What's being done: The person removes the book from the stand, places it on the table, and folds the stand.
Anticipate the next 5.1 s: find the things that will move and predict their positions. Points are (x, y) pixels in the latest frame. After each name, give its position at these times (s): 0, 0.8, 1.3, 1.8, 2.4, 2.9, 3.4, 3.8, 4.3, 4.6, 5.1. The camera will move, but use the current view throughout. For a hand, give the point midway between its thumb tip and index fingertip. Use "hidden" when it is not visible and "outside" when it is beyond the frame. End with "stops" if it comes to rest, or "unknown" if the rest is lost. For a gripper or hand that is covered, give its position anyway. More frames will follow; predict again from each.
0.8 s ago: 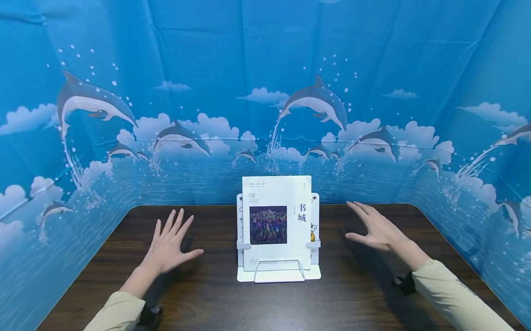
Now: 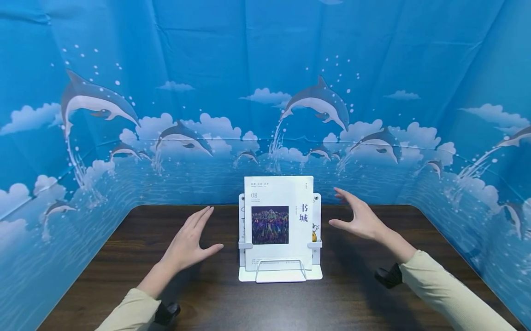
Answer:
white book with dark cover picture: (279, 222) (279, 222) (278, 222) (279, 223) (279, 224) (279, 223) (280, 224) (280, 223) (279, 219) (281, 211) (281, 204)
left hand: (212, 227) (237, 221) (240, 221) (240, 220) (240, 221) (241, 221) (241, 221) (241, 221) (241, 216) (242, 209) (242, 201)
right hand: (326, 204) (310, 192) (305, 188) (307, 188) (307, 194) (307, 209) (305, 216) (305, 216) (306, 212) (307, 204) (309, 197)

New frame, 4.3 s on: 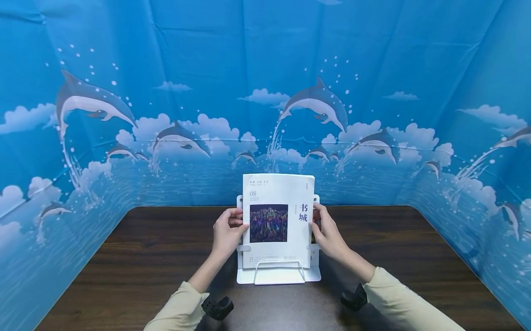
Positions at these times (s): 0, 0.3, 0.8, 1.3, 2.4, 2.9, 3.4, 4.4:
white book with dark cover picture: (278, 221) (279, 213) (280, 205) (282, 194) (325, 220) (341, 230) (355, 242) (379, 257)
left hand: (239, 218) (240, 210) (241, 203) (241, 194) (284, 214) (299, 225) (312, 234) (336, 249)
right hand: (304, 213) (306, 206) (308, 198) (311, 188) (351, 206) (366, 215) (375, 226) (396, 242)

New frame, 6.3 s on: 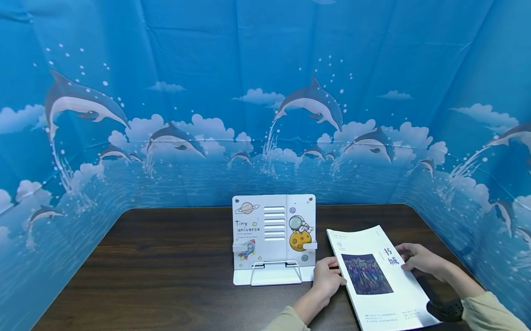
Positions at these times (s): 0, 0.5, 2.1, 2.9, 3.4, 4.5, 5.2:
left hand: (337, 271) (337, 272) (337, 276) (318, 259) (258, 244) (223, 234) (229, 233)
right hand: (393, 260) (393, 263) (392, 261) (374, 245) (355, 241) (311, 237) (308, 233)

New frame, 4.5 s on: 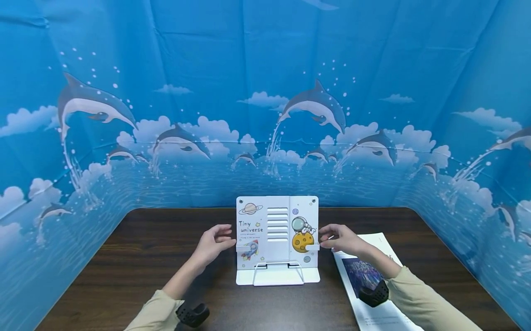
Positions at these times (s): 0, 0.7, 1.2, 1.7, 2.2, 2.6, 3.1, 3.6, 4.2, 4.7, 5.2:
left hand: (226, 234) (233, 233) (233, 234) (233, 235) (231, 241) (231, 250) (236, 258) (241, 256) (234, 227) stops
right hand: (314, 238) (311, 234) (311, 235) (311, 233) (309, 231) (306, 228) (303, 224) (304, 220) (309, 234) (296, 264) (285, 267)

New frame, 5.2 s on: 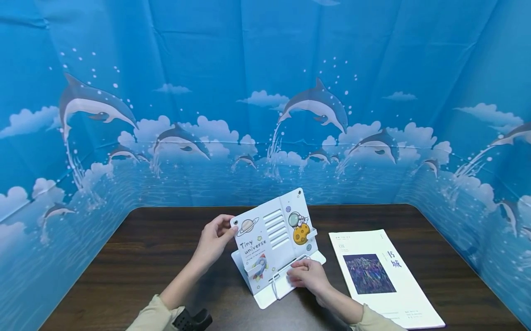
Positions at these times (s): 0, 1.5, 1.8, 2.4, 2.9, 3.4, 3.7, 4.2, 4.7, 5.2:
left hand: (231, 225) (230, 233) (236, 240) (248, 252) (258, 256) (259, 257) (259, 258) (259, 260) (249, 258) (253, 265)
right hand: (283, 271) (281, 267) (284, 264) (287, 260) (289, 256) (290, 256) (290, 258) (289, 246) (271, 248) (262, 254)

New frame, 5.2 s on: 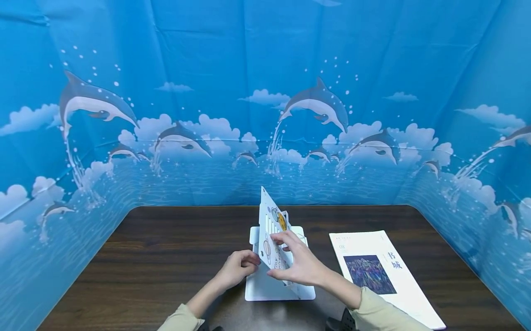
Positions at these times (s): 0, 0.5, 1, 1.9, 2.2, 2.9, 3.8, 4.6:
white folding book stand with space cartoons: (278, 251) (278, 251) (279, 251) (292, 252) (293, 252) (292, 252) (280, 249) (273, 249)
left hand: (253, 265) (253, 266) (254, 266) (257, 267) (257, 268) (257, 270) (258, 240) (247, 248)
right hand: (262, 254) (263, 254) (266, 254) (291, 251) (291, 253) (289, 255) (275, 262) (267, 266)

